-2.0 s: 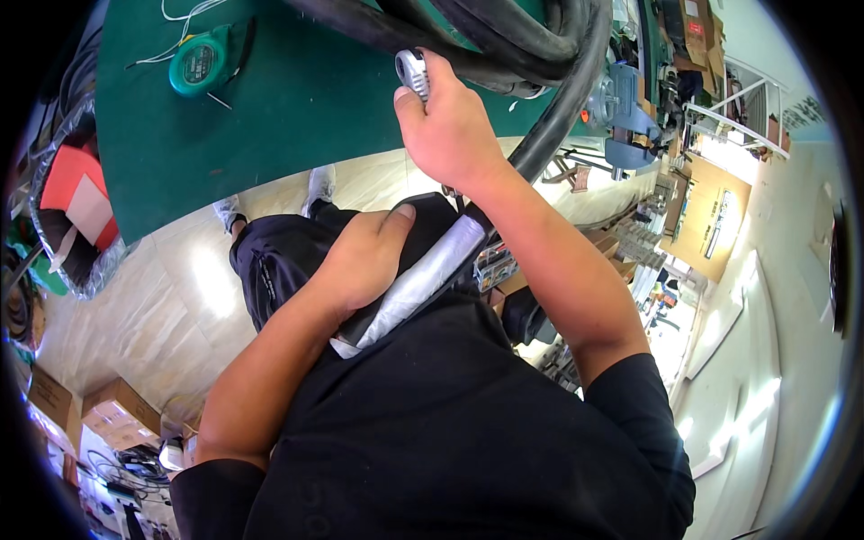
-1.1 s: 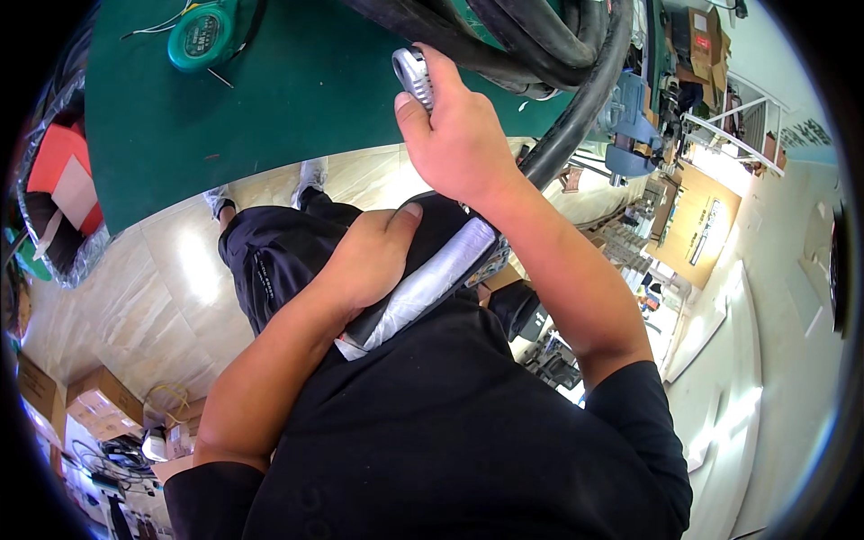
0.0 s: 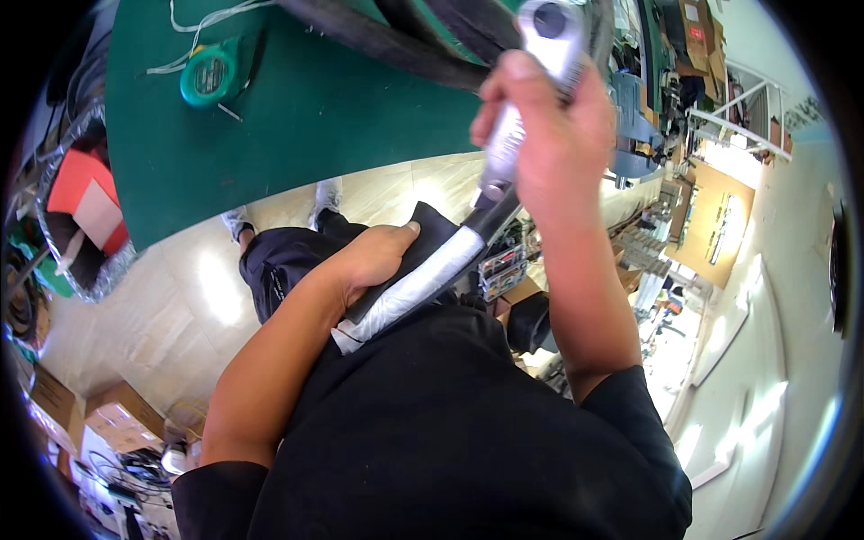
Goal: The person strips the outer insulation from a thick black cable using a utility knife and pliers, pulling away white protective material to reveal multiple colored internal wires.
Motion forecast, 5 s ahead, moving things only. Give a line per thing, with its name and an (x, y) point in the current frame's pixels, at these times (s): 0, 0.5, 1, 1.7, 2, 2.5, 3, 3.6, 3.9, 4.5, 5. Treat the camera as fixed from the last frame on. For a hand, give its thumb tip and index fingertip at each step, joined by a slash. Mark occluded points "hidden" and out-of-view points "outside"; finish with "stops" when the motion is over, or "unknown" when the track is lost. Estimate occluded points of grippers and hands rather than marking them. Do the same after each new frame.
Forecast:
thick black coiled cable: (479, 61) (520, 150) (504, 140) (534, 102) (535, 110) (514, 119) (500, 89) (509, 96) (636, 81) (766, 53) outside
silver utility knife: (520, 115) (525, 242) (476, 223) (505, 202) (510, 205) (486, 200) (440, 175) (519, 214) (560, 235) (714, 66) (703, 1)
left hand: (416, 225)/(423, 252) (413, 246)/(415, 268) (409, 214)/(386, 188) (332, 204)/(368, 143) (376, 242)/(358, 202) (353, 218)/(396, 168) (337, 228)/(326, 204) (314, 188)/(327, 171) (368, 57)/(505, 26) unknown
right hand: (509, 57)/(508, 37) (527, 232)/(510, 204) (479, 206)/(458, 195) (509, 171)/(487, 177) (514, 174)/(492, 181) (479, 167)/(471, 178) (420, 134)/(412, 151) (527, 192)/(495, 182) (585, 221)/(549, 204) (696, 55)/(744, 52) outside/(710, 1)

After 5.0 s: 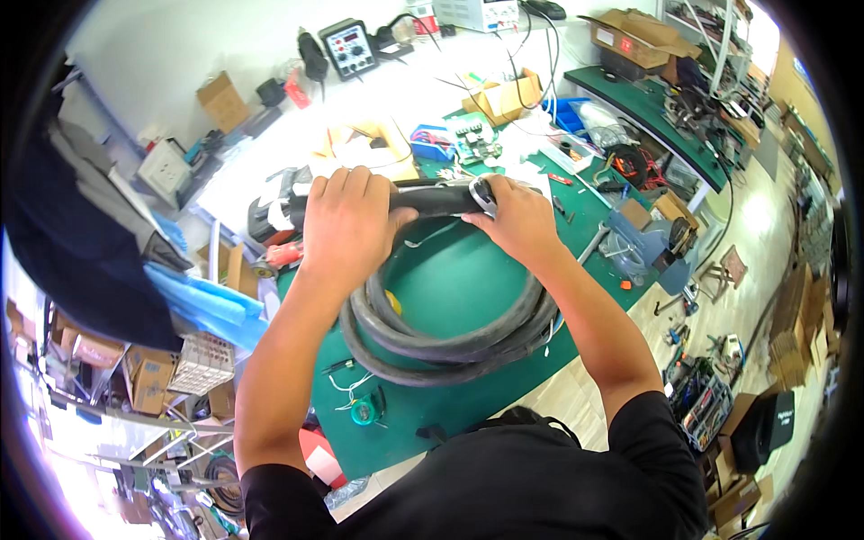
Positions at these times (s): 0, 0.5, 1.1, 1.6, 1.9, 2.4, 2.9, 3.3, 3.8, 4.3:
thick black coiled cable: (452, 201) (460, 262) (504, 312) (510, 307) (520, 307) (519, 309) (516, 309) (521, 307) stops
silver utility knife: (486, 197) (473, 259) (521, 313) (550, 327) (574, 336) (573, 321) (569, 342) (553, 344) (546, 349) (551, 344)
left hand: (401, 218)/(386, 198) (417, 298)/(398, 292) (480, 364)/(468, 364) (487, 380)/(474, 362) (508, 372)/(496, 358) (508, 384)/(485, 369) (499, 368)/(490, 376) (502, 375)/(492, 367) (507, 374)/(494, 366) (521, 370)/(503, 361)
right hand: (469, 218)/(488, 183) (481, 273)/(477, 239) (525, 316)/(513, 291) (530, 330)/(542, 338) (563, 330)/(570, 329) (596, 341)/(572, 317) (581, 354)/(568, 346) (563, 358)/(558, 354) (554, 366)/(553, 339) (557, 361)/(556, 335)

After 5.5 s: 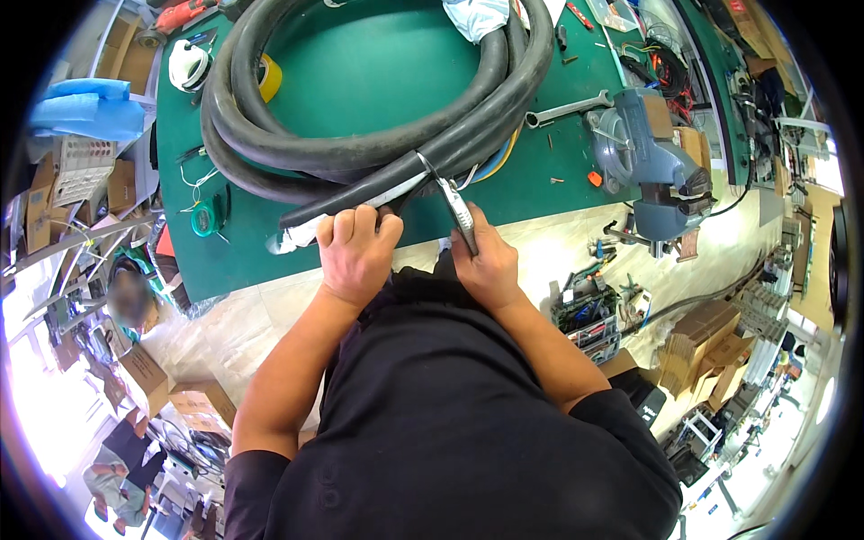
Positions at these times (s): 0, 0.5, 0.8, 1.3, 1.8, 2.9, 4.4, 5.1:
silver utility knife: (459, 212) (459, 216) (458, 215) (463, 218) (478, 220) (480, 222) (484, 227) (475, 227)
left hand: (380, 225)/(385, 225) (381, 225)/(385, 226) (393, 221)/(389, 214) (417, 190)/(422, 190) (420, 192)/(422, 188) (426, 196)/(421, 206) (426, 203)/(432, 196) (428, 210)/(432, 203)
right hand: (455, 235)/(471, 204) (456, 236)/(471, 206) (453, 233)/(470, 205) (463, 243)/(471, 207) (482, 247)/(493, 213) (486, 247)/(503, 245) (493, 252)/(507, 244) (485, 248)/(495, 224)

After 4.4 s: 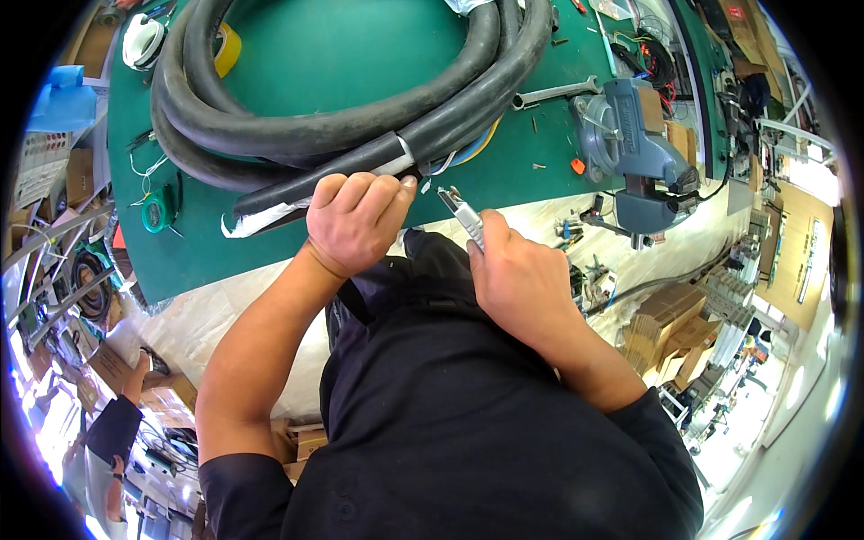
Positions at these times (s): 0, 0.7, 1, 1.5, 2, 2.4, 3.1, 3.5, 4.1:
thick black coiled cable: (431, 132) (432, 134) (430, 134) (426, 134) (416, 123) (427, 127) (487, 150) stops
silver utility knife: (467, 220) (455, 218) (451, 216) (440, 211) (459, 214) (512, 180) (534, 164) stops
left hand: (402, 191)/(410, 184) (404, 199)/(408, 192) (401, 200)/(406, 194) (394, 205)/(406, 185) (384, 213)/(394, 182) (348, 207)/(353, 177) (400, 215)/(373, 221) (395, 194)/(389, 224) (398, 209)/(408, 190)
right hand: (476, 248)/(493, 239) (465, 241)/(478, 215) (459, 237)/(471, 228) (445, 236)/(460, 221) (452, 231)/(465, 219) (500, 195)/(515, 186) (444, 196)/(422, 192) (468, 209)/(446, 200) (460, 213)/(438, 211)

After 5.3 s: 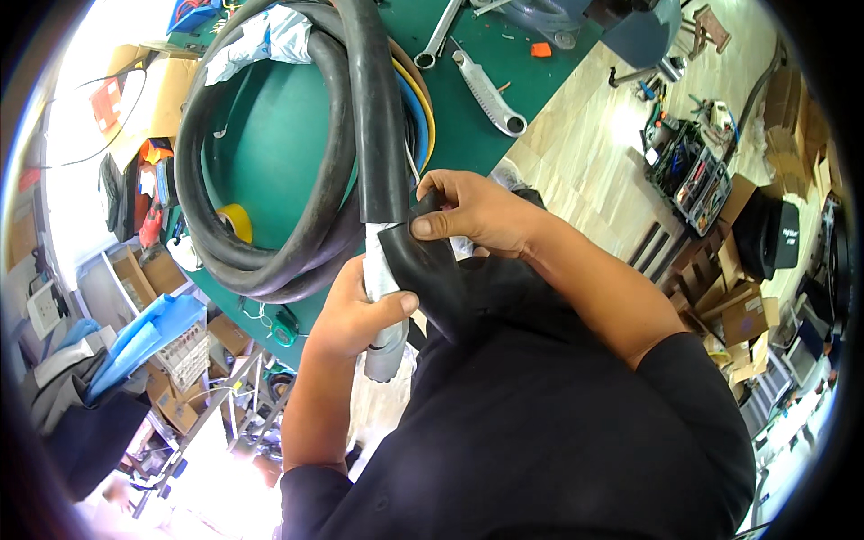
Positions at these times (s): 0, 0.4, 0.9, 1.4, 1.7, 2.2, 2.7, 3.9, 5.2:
thick black coiled cable: (381, 155) (358, 169) (354, 168) (366, 163) (363, 168) (369, 152) (378, 148) (176, 245) outside
left hand: (415, 297)/(421, 258) (397, 313)/(402, 255) (388, 313)/(390, 251) (399, 301)/(401, 246) (397, 302)/(399, 250) (410, 300)/(412, 252) (403, 295)/(408, 268) (392, 99)/(270, 52) unknown
right hand: (408, 228)/(415, 208) (405, 218)/(417, 210) (411, 213)/(429, 200) (430, 219)/(455, 199) (427, 225)/(459, 214) (460, 175)/(478, 148) (427, 295)/(416, 200) unknown

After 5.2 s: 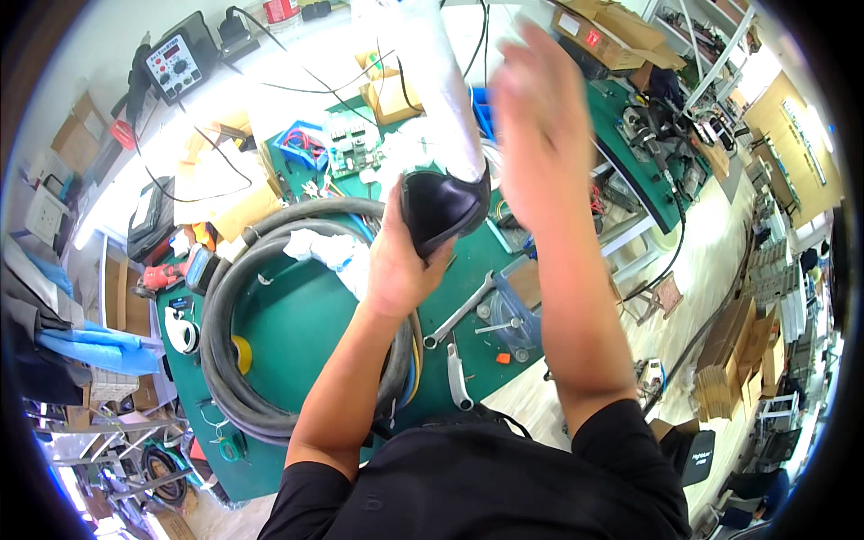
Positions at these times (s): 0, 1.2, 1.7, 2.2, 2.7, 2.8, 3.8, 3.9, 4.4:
thick black coiled cable: (391, 256) (348, 215) (348, 202) (356, 204) (354, 210) (352, 208) (359, 233) stops
silver utility knife: (458, 377) (449, 312) (384, 255) (378, 247) (376, 250) (369, 248) (393, 270) (387, 269) (403, 269)
left hand: (444, 238)/(388, 179) (309, 271)/(248, 233) (325, 265)/(261, 235) (329, 268)/(272, 240) (336, 272)/(290, 250) (336, 273)/(291, 251) (343, 300)/(323, 274) stops
right hand: (500, 91)/(529, 59) (443, 346)/(445, 305) (391, 287)/(388, 245) (382, 278)/(374, 234) (381, 278)/(368, 233) (380, 278)/(367, 232) (400, 296)/(383, 250) (397, 297)/(378, 252) (408, 294)/(392, 250)

